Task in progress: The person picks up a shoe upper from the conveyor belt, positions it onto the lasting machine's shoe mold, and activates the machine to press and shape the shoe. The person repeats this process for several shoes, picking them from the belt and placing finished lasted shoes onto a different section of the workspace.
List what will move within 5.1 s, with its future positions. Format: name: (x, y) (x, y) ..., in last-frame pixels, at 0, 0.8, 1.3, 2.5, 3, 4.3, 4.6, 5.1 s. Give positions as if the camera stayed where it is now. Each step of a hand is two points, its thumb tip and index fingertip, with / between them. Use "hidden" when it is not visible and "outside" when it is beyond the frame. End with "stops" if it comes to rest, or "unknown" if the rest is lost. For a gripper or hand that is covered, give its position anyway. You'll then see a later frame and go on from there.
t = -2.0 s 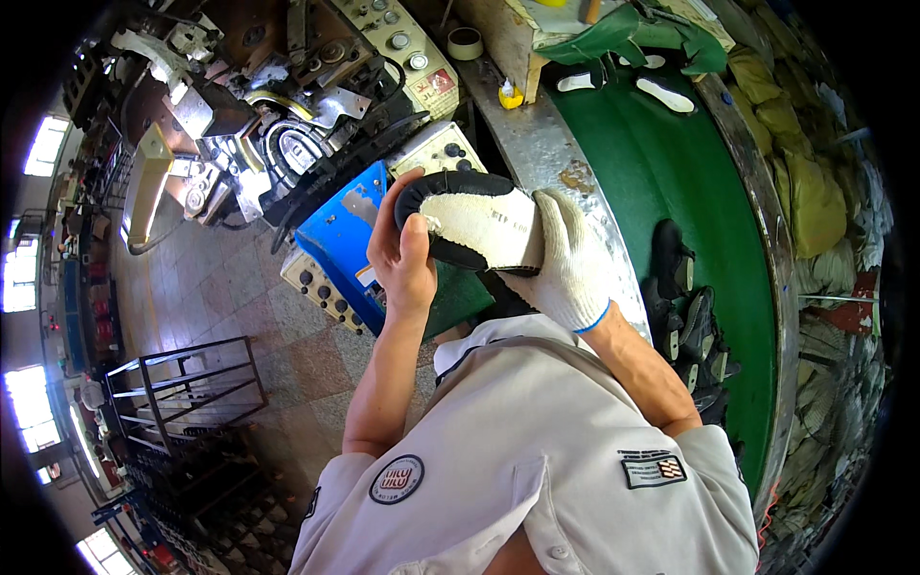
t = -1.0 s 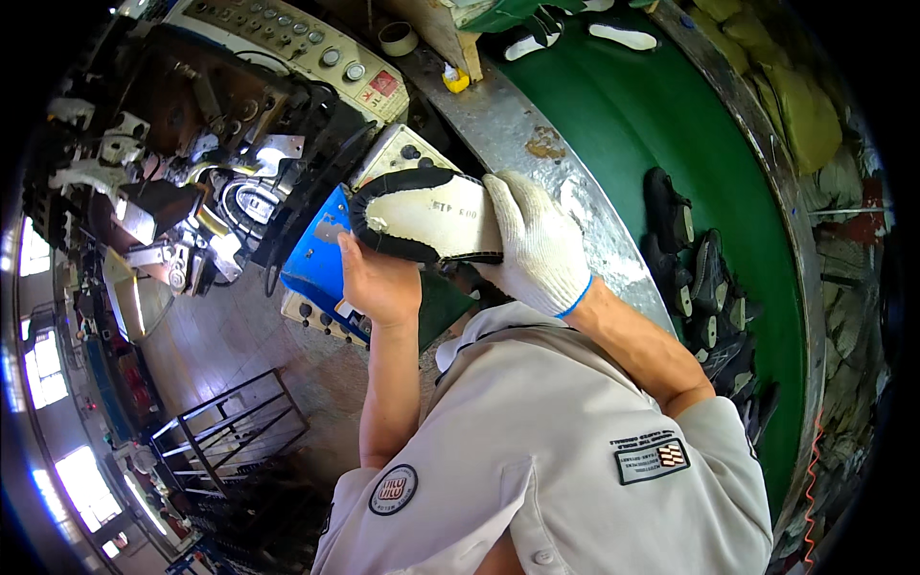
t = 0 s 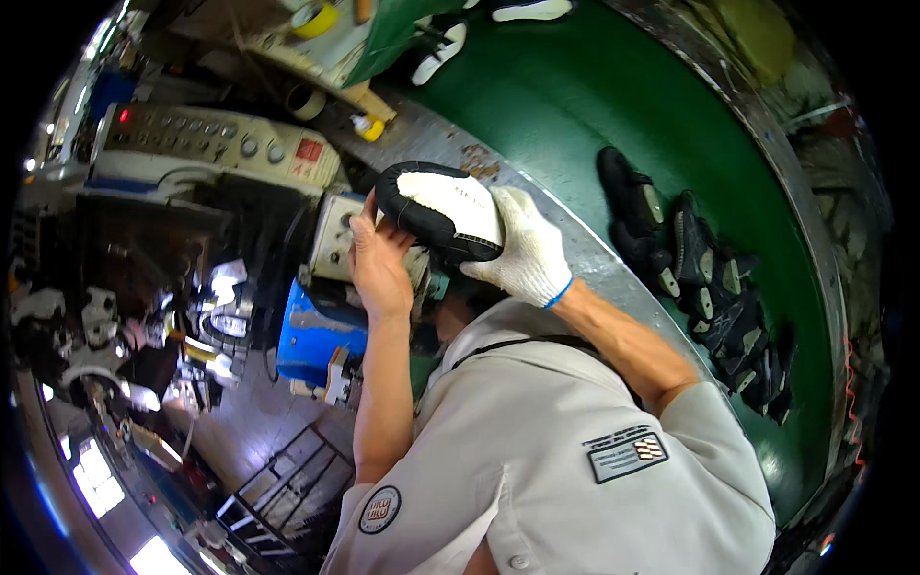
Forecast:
black shoe upper on last: (440, 211) (644, 256) (646, 256) hidden hidden hidden hidden hidden
black shoe upper on last: (436, 52) (436, 52) (436, 52) (438, 92) (362, 255) (250, 344) stops
left hand: (353, 223)/(379, 194) (383, 275)/(379, 270) (347, 345)/(339, 344) (362, 356)/(358, 359) (327, 325)/(333, 320) (255, 354)/(268, 334) (251, 357)/(262, 338) (258, 353)/(267, 332)
right hand: (473, 263)/(494, 193) (677, 260)/(662, 266) (549, 220)/(552, 234) (442, 85)/(439, 92) (381, 226)/(359, 242) (249, 312)/(254, 311) (256, 310)/(265, 323) (255, 307)/(262, 317)

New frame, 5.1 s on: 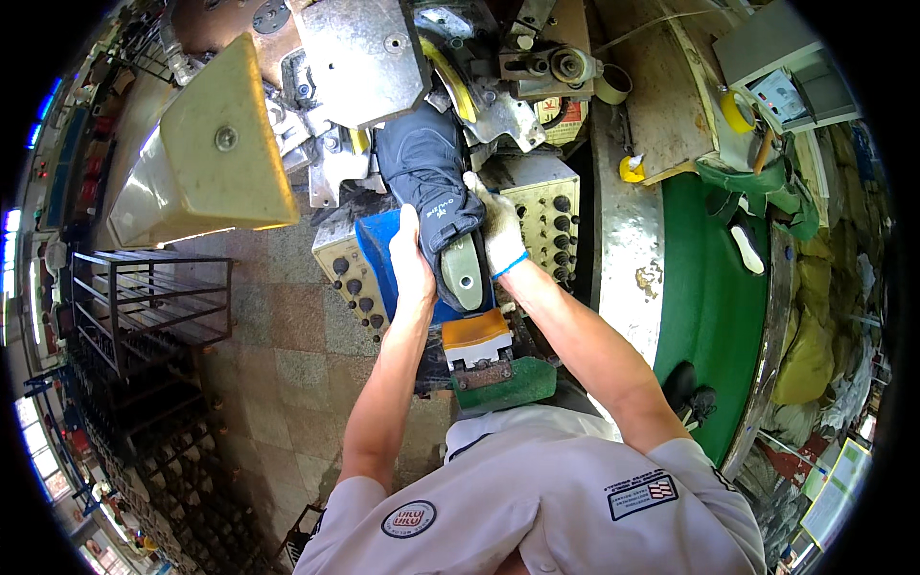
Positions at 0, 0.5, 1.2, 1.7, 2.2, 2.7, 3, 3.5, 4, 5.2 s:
black shoe upper on last: (436, 201) (434, 207) (425, 230) (425, 230) (425, 230) (425, 230) hidden hidden hidden hidden
black shoe upper on last: (747, 246) (747, 246) (747, 246) (747, 246) (740, 253) (653, 275) (581, 274) (475, 242) (441, 206) (447, 216)
left hand: (400, 209)/(433, 202) (403, 216)/(430, 204) (432, 228)/(391, 221) (432, 221)/(402, 237) (373, 228)/(373, 269) (400, 315)/(400, 296) (526, 220)/(522, 207) (412, 188)/(404, 185) (405, 207)/(440, 208) (405, 210)/(442, 203)
right hand: (471, 175)/(453, 187) (465, 181)/(454, 193) (673, 297)/(661, 296) (735, 240)/(723, 252) (741, 247)/(734, 246) (669, 282)/(666, 285) (610, 266)/(585, 254) (507, 211)/(486, 195) (473, 182)/(457, 179) (474, 180)/(459, 195)

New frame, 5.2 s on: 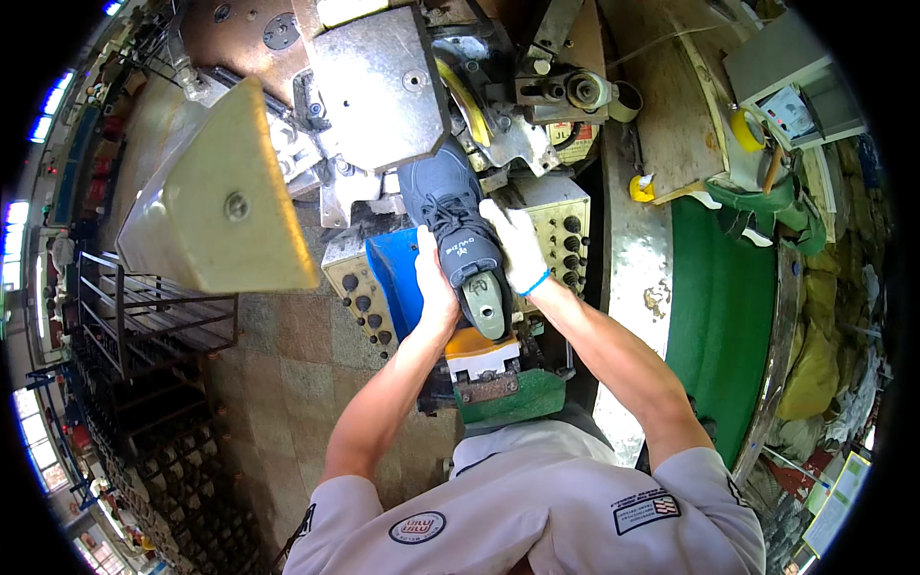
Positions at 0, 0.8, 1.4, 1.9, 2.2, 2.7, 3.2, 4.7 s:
black shoe upper on last: (457, 237) (467, 248) (467, 248) (467, 248) (467, 248) (467, 248) (467, 248) (637, 267)
left hand: (416, 229)/(452, 222) (312, 419)/(320, 401) unknown
right hand: (484, 201)/(469, 215) (633, 330)/(615, 319) (632, 323)/(623, 315) (629, 322)/(619, 315) (634, 327)/(626, 323) (640, 330)/(631, 323) (639, 326)/(629, 318) (630, 344)/(642, 316)

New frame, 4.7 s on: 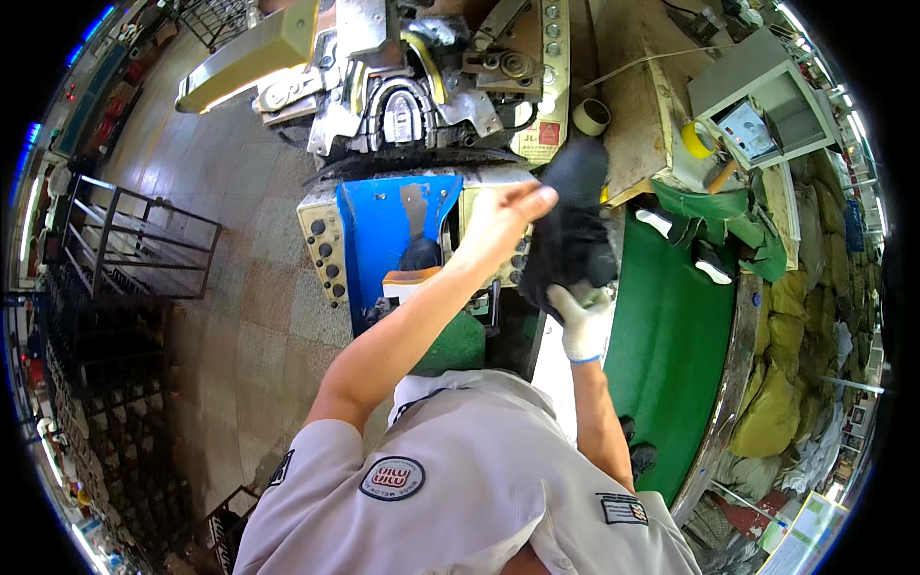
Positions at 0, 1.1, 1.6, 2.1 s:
black shoe upper on last: (420, 257) (407, 281) (413, 239) (633, 404)
black shoe upper on last: (571, 230) (636, 408) stops
left hand: (548, 198)/(537, 188) (405, 310)/(397, 287) (399, 284)/(393, 240) (470, 270)/(467, 248)
right hand: (557, 290)/(571, 269) (576, 337)/(582, 331) (522, 289)/(505, 267) (651, 415)/(638, 404)

